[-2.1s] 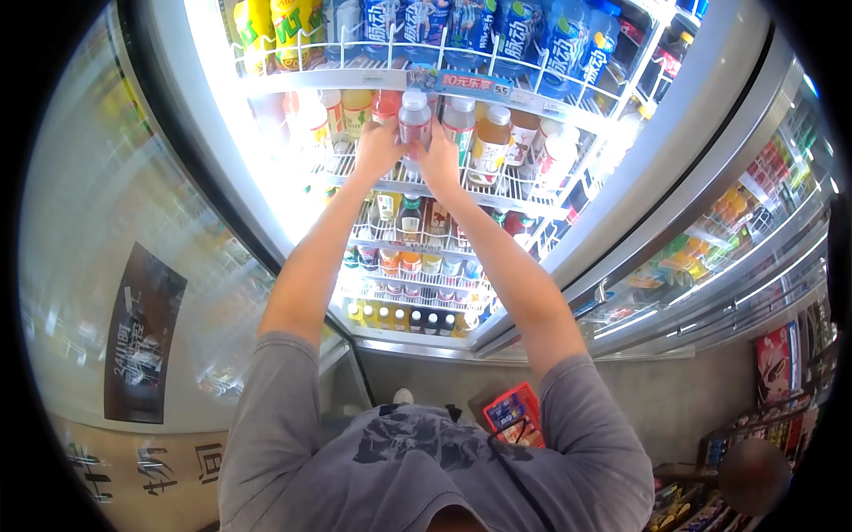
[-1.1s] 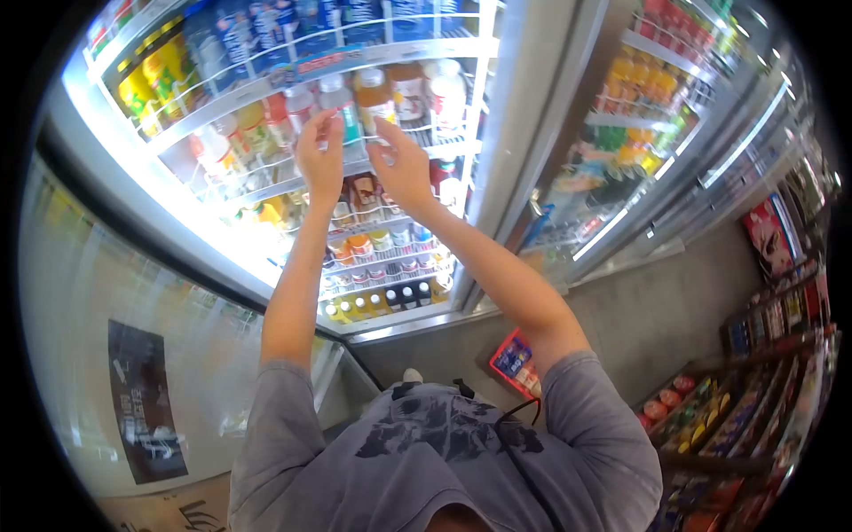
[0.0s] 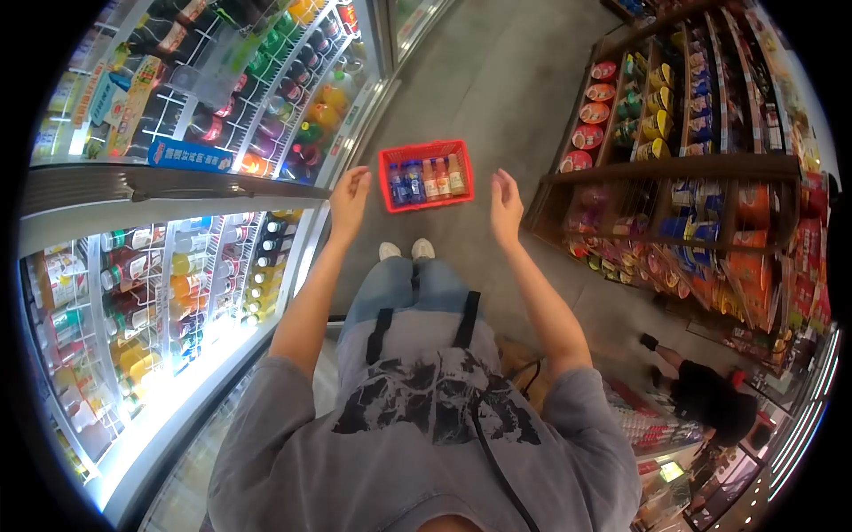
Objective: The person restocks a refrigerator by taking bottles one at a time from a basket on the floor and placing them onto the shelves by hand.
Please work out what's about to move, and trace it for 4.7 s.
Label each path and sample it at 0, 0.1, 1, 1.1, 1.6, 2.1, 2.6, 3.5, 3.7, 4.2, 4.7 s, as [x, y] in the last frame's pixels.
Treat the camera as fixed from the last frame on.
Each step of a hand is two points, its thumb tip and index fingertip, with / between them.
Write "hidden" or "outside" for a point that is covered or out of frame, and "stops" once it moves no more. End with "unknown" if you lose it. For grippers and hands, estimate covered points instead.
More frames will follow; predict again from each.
blue Mizone bottle with yellow fruit label: [414, 182] [414, 182] [414, 182] [414, 182] [414, 181] [414, 182] [418, 182] [382, 164] [369, 170] [242, 234] [151, 357]
left hand: [367, 174]/[366, 168] [367, 169]/[366, 163] [407, 185]/[405, 187] [408, 186]/[405, 187] [413, 183]/[406, 183] [416, 183]/[415, 184] [418, 188]/[414, 186] [369, 187]/[365, 164] [358, 199]/[350, 172] [252, 276]/[223, 239] [174, 393]/[147, 370]
right hand: [495, 181]/[501, 168] [483, 177]/[488, 166] [440, 184]/[443, 181] [436, 183]/[440, 180] [418, 180]/[422, 173] [419, 179]/[421, 174] [423, 180]/[427, 175] [396, 173]/[400, 142] [385, 181]/[384, 140] [267, 266]/[235, 188] [175, 368]/[135, 319]

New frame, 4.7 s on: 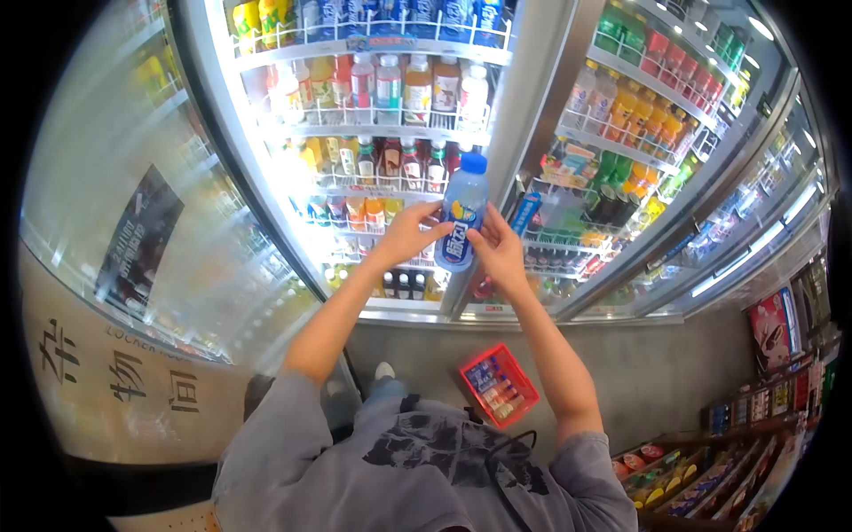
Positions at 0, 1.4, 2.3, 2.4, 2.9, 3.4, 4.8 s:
blue Mizone bottle with yellow fruit label: [462, 213] [395, 3] outside outside outside outside outside
left hand: [451, 231]/[447, 205] [385, 11]/[383, 3] outside outside outside [419, 2]/outside [509, 80]/[515, 71]
right hand: [468, 235]/[487, 204] [398, 13]/outside outside outside outside [430, 10]/outside [522, 117]/[533, 102]

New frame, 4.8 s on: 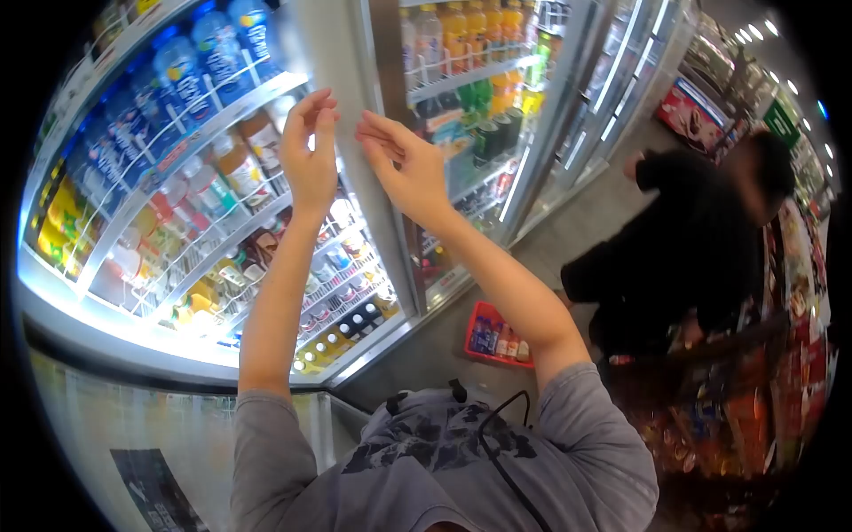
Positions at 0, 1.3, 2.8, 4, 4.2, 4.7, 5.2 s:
blue Mizone bottle with lime label: [481, 334] [481, 334] [479, 327] [509, 305] [511, 295] [512, 265] [417, 238]
left hand: [325, 112]/[326, 94] [502, 303]/[502, 300] [480, 335]/[472, 331] [507, 312]/[500, 309] [508, 302]/[500, 297] [508, 275]/[497, 255] [415, 254]/[388, 224]
right hand: [370, 146]/[370, 117] [550, 317]/[549, 315] [478, 336]/[481, 339] [513, 316]/[514, 316] [515, 309]/[517, 304] [515, 277]/[514, 267] [431, 262]/[425, 228]

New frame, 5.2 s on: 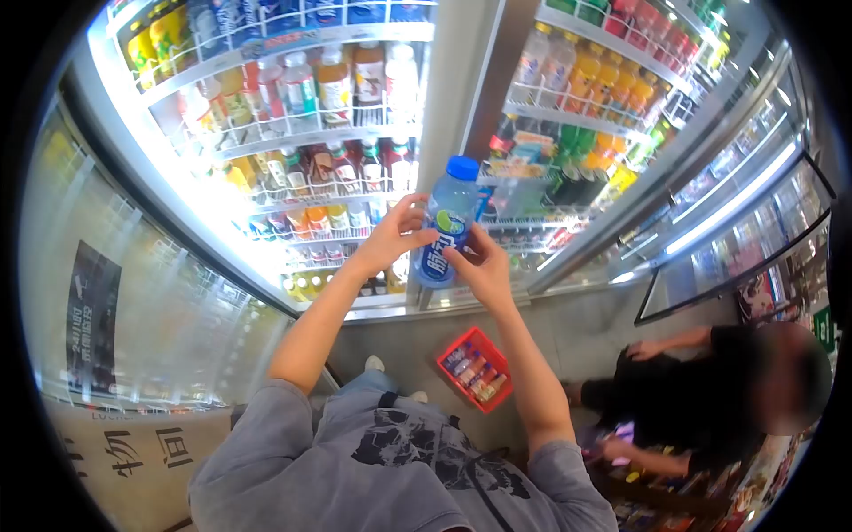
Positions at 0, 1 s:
blue Mizone bottle with lime label: [446, 223] outside
left hand: [437, 237]/[430, 198] [252, 12]/outside
right hand: [447, 253]/[460, 222] [269, 19]/outside

